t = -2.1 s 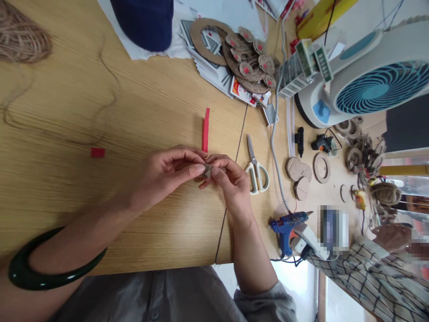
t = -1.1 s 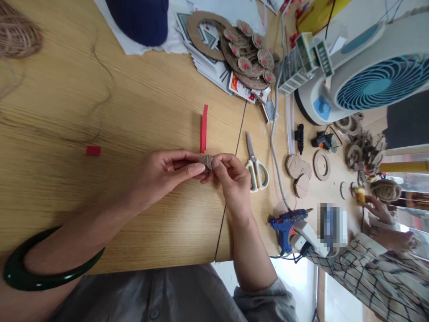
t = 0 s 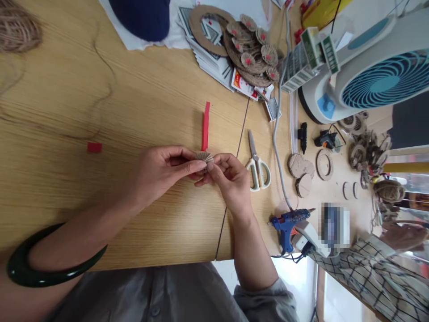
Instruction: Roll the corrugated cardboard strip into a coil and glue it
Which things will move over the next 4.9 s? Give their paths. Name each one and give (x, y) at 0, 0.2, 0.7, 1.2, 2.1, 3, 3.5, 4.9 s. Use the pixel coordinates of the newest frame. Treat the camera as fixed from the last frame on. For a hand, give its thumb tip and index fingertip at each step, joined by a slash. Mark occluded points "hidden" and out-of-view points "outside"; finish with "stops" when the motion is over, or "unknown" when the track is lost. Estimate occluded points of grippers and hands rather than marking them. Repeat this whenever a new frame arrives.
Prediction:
small brown ribbed coil: (205, 160) (204, 160) (206, 163) (202, 162) (202, 171) (199, 174) (208, 170) (203, 161)
left hand: (209, 162)/(203, 163) (210, 161)/(203, 163) (209, 151)/(206, 169) (205, 160)/(202, 164) (200, 170)/(200, 173) (201, 169)/(204, 174) (206, 164)/(207, 167) (203, 162)/(202, 164)
right hand: (206, 163)/(212, 164) (206, 165)/(209, 164) (204, 165)/(210, 165) (205, 164)/(208, 165) (197, 166)/(204, 169) (196, 167)/(200, 166) (207, 162)/(210, 166) (212, 163)/(205, 158)

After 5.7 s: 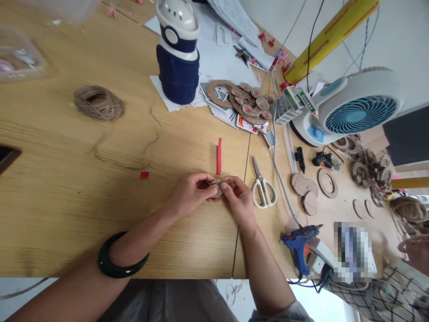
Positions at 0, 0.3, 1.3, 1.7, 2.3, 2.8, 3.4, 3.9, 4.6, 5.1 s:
left hand: (220, 188)/(219, 189) (220, 192)/(217, 192) (221, 186)/(221, 181) (223, 186)/(221, 176) (222, 185)/(220, 178) (222, 186)/(221, 179) (220, 181)/(218, 173) (220, 185)/(214, 180) (223, 184)/(216, 177) (222, 186)/(219, 177)
right hand: (221, 183)/(221, 182) (218, 188)/(221, 181) (223, 184)/(225, 174) (224, 185)/(225, 174) (220, 187)/(222, 173) (213, 192)/(223, 170) (221, 185)/(223, 171) (215, 187)/(223, 171) stops

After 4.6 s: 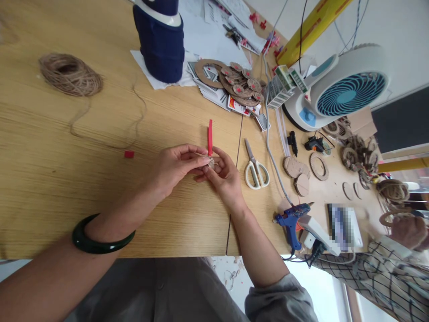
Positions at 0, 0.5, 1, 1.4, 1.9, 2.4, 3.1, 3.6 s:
right hand: (202, 168)/(211, 148) (205, 167)/(212, 150) (208, 164)/(211, 150) (206, 164)/(213, 150) (209, 162)/(214, 149) stops

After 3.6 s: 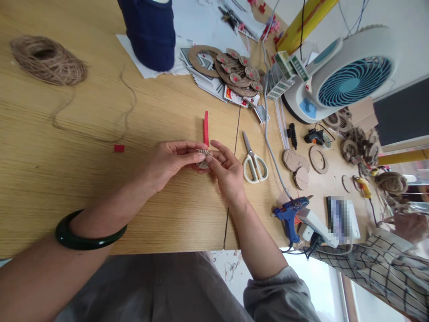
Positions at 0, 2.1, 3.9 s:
small brown ribbed coil: (204, 158) (192, 145) (192, 145)
left hand: (209, 156)/(207, 148) (183, 128)/(183, 136) (201, 150)/(209, 130)
right hand: (206, 155)/(210, 142) (201, 155)/(205, 138) (221, 147)/(213, 128)

